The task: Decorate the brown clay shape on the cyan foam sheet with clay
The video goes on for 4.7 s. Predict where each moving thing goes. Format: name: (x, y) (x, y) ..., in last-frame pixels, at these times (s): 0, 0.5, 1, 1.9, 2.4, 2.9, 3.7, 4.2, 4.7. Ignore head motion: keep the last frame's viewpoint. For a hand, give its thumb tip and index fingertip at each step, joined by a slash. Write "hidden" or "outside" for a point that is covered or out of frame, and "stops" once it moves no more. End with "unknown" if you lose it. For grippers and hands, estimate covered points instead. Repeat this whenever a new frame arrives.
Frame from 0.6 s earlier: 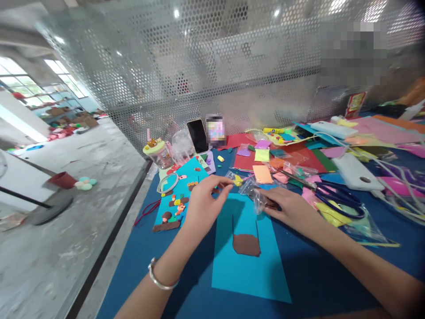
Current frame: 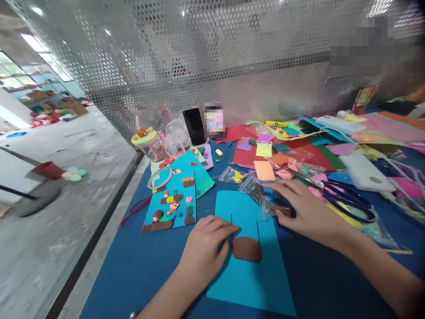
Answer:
left hand: (226, 233)/(242, 230) (236, 243)/(242, 233) (233, 244)/(240, 240) (233, 243)/(236, 240) (230, 241)/(234, 237) (234, 243)/(240, 241) unknown
right hand: (280, 207)/(263, 188) (265, 239)/(243, 233) (258, 239)/(239, 235) (257, 241)/(236, 234) (255, 250)/(238, 237) (257, 245)/(239, 235) (247, 241)/(239, 240) unknown

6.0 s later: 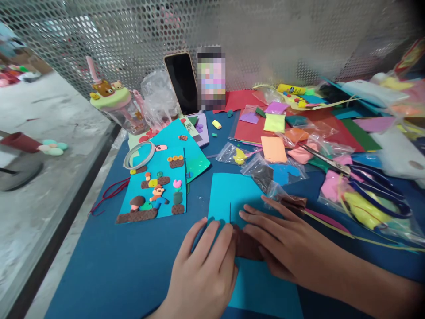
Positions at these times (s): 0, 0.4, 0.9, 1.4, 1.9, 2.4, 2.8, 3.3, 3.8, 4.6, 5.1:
small clear bag of brown clay: (291, 201) (291, 201) (291, 201) (291, 201) (291, 201) (291, 201) (291, 201) (291, 201) (287, 193) (271, 198) (267, 207)
left hand: (238, 253)/(238, 240) (241, 255)/(244, 236) (241, 253)/(240, 239) (238, 250)/(242, 234) (242, 250)/(249, 235) (243, 254)/(258, 239) (251, 270)/(261, 245) (240, 263)/(255, 242) (231, 251)/(254, 237) (254, 201)/(261, 200) (256, 208)/(261, 211)
right hand: (260, 246)/(242, 231) (266, 240)/(243, 228) (266, 240)/(243, 224) (265, 240)/(243, 225) (267, 236)/(243, 221) (269, 233)/(246, 218) (270, 232)/(248, 225) (274, 233)/(252, 227) (280, 205)/(293, 192) (274, 210)/(271, 204) (271, 216)/(270, 214)

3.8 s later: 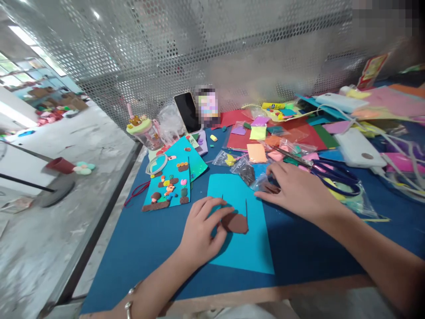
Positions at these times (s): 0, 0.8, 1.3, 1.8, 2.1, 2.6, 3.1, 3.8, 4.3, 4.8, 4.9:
small clear bag of brown clay: (267, 185) (251, 188) (249, 195) (250, 197) (256, 183) (264, 186) (269, 182) stops
left hand: (219, 221)/(235, 212) (234, 187)/(239, 186) (238, 194)/(241, 196) (240, 197)/(242, 198) (234, 197)/(237, 199) (233, 224)/(242, 216) (250, 229)/(252, 222) (242, 229)/(244, 220) (239, 229)/(245, 214) (239, 230)/(241, 216) (239, 230)/(241, 215)
right hand: (258, 193)/(267, 182) (249, 194)/(249, 190) (248, 198)/(249, 198) (250, 200)/(248, 197) (257, 187)/(259, 187) (270, 190)/(256, 187) (261, 213)/(251, 216) (255, 225)/(248, 221) (263, 219)/(248, 214) (260, 228)/(243, 218) (260, 227)/(244, 217)

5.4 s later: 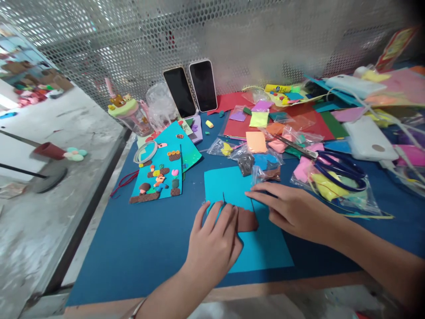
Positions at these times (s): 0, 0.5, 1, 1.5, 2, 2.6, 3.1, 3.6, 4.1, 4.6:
left hand: (237, 229)/(241, 211) (244, 232)/(244, 212) (245, 229)/(249, 211) (240, 231)/(248, 212) (242, 234)/(252, 214) (241, 227)/(249, 206) (238, 227)/(244, 208) (232, 228)/(235, 205) stops

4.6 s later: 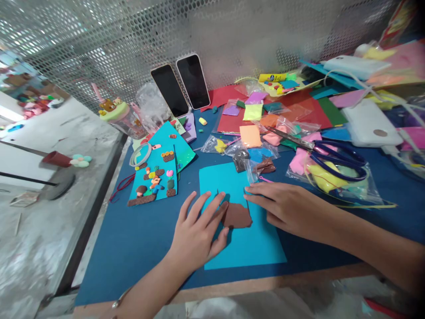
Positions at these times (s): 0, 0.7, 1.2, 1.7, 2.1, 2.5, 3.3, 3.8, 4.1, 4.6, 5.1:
small clear bag of brown clay: (262, 168) (262, 168) (262, 168) (258, 171) (255, 170) (257, 174) (263, 160) (264, 163) (263, 165) (248, 169) (248, 169)
cyan foam sheet with brown clay shape: (237, 214) (237, 214) (237, 214) (237, 214) (237, 214) (237, 214) (237, 214) (237, 214) (237, 214) (229, 214) (228, 214)
left hand: (226, 225)/(229, 206) (223, 225)/(228, 209) (225, 220)/(229, 207) (239, 170)/(242, 168) (243, 172)/(246, 170) (246, 175)/(249, 175) (242, 183)/(243, 186) (245, 210)/(247, 205) (244, 220)/(249, 209) (239, 223)/(242, 212) (236, 229)/(240, 213)
right hand: (266, 207)/(245, 199) (266, 207)/(244, 199) (262, 193)/(247, 183) (257, 171)/(253, 169) (256, 172)/(254, 168) (257, 173)/(256, 172) (263, 163)/(261, 159) (263, 164)/(260, 163) (262, 167)/(260, 165) (251, 195)/(242, 185) (249, 200)/(241, 191)

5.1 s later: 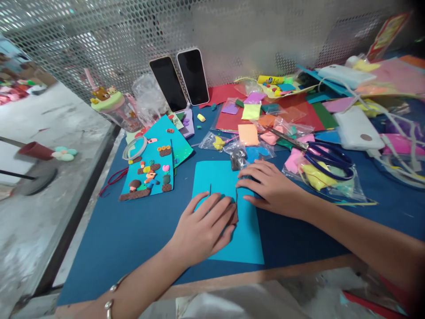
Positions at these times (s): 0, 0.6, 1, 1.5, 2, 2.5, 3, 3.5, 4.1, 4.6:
left hand: (233, 224)/(236, 208) (230, 226)/(233, 210) (233, 227)/(235, 209) (231, 226)/(233, 207) (236, 229)/(238, 208) (233, 228)/(236, 208) (230, 226)/(233, 206) (226, 220)/(230, 204) (223, 218)/(229, 200) (230, 221)/(233, 203)
right hand: (245, 197)/(238, 188) (246, 196)/(238, 188) (245, 196)/(238, 188) (245, 196)/(238, 188) (245, 197)/(238, 188) (245, 196)/(238, 188) (250, 203)/(241, 206) (251, 206)/(235, 208) (251, 203)/(235, 201) (251, 199)/(236, 195)

